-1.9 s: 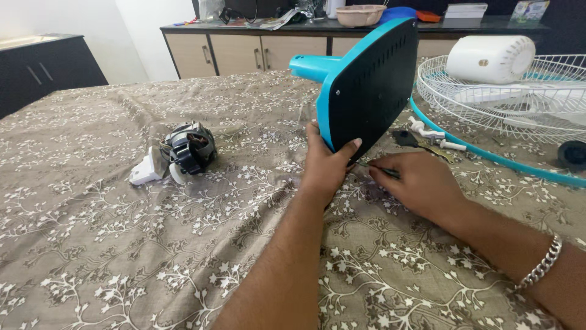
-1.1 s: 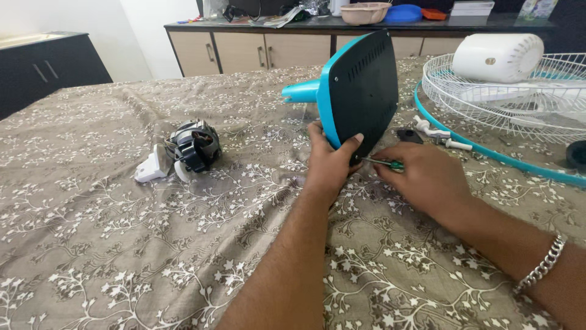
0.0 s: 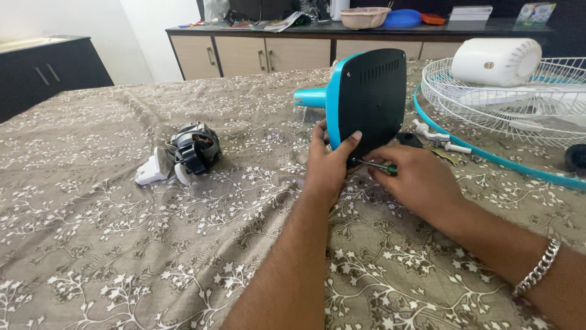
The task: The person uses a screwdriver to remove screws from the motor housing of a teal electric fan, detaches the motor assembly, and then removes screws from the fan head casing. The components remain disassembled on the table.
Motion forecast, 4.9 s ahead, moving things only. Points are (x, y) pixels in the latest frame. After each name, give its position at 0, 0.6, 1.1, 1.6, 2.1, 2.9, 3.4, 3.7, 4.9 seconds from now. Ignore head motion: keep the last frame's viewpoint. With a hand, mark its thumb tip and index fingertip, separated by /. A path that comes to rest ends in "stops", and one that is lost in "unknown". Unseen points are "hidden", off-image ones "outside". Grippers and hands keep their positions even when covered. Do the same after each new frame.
green-handled screwdriver: (381, 167) (371, 168) (368, 167) (370, 166) (367, 166) (374, 147) (372, 148) (373, 152) (360, 151)
small silver screw: (353, 159) (343, 158) (342, 159) (341, 158) (338, 156) (337, 155) (338, 154) (338, 151) hidden
left hand: (355, 136)/(333, 121) (342, 124)/(326, 115) (347, 127)/(331, 113) (343, 124)/(329, 114) (337, 124)/(320, 115) (339, 128)/(319, 117) (339, 126)/(319, 117) (331, 123)/(316, 114) (345, 131)/(324, 123)
right hand: (369, 172)/(368, 160) (364, 176)/(364, 155) (359, 170)/(353, 159) (361, 173)/(363, 157) (364, 175)/(358, 160) (374, 155)/(375, 138) (373, 156)/(373, 137) (368, 158)/(369, 147) (348, 154)/(356, 164)

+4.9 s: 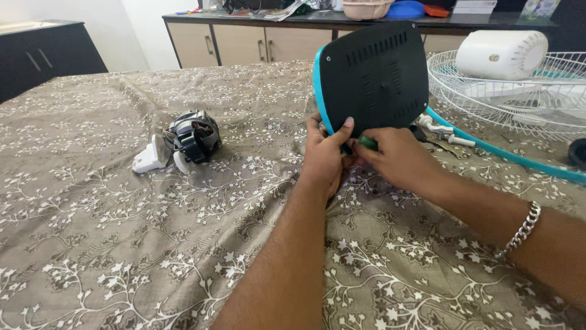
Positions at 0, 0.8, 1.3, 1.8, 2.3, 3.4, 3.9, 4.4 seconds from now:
teal fan base with black bottom plate: (372, 82) (353, 89) (352, 90) (351, 90) (352, 91) (335, 79) (349, 71) (335, 74)
green-handled screwdriver: (365, 142) (436, 129) (444, 129) (443, 138) (449, 133) (452, 144) (428, 116) (431, 137)
left hand: (351, 121)/(329, 113) (307, 109)/(297, 106) (305, 110)/(293, 105) (305, 110)/(293, 106) (305, 109)/(293, 106) (303, 112)/(287, 112) (317, 108)/(297, 102) (350, 113)/(312, 112)
right hand: (354, 145)/(361, 155) (416, 145)/(417, 142) (429, 148)/(427, 142) (435, 157)/(426, 150) (445, 148)/(442, 144) (444, 173)/(447, 168) (400, 120)/(397, 136) (411, 170)/(418, 164)

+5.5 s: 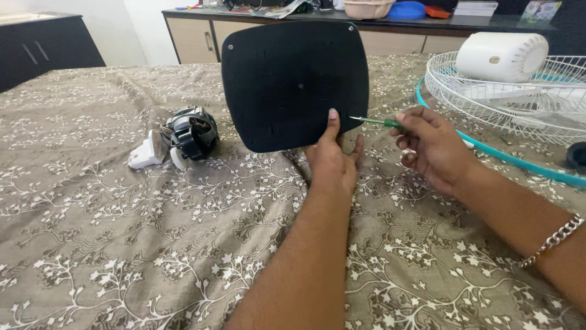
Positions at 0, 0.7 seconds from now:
teal fan base with black bottom plate: (297, 86) (283, 82)
green-handled screwdriver: (385, 123) (396, 141)
right hand: (402, 118)/(405, 124) (400, 132)/(379, 142)

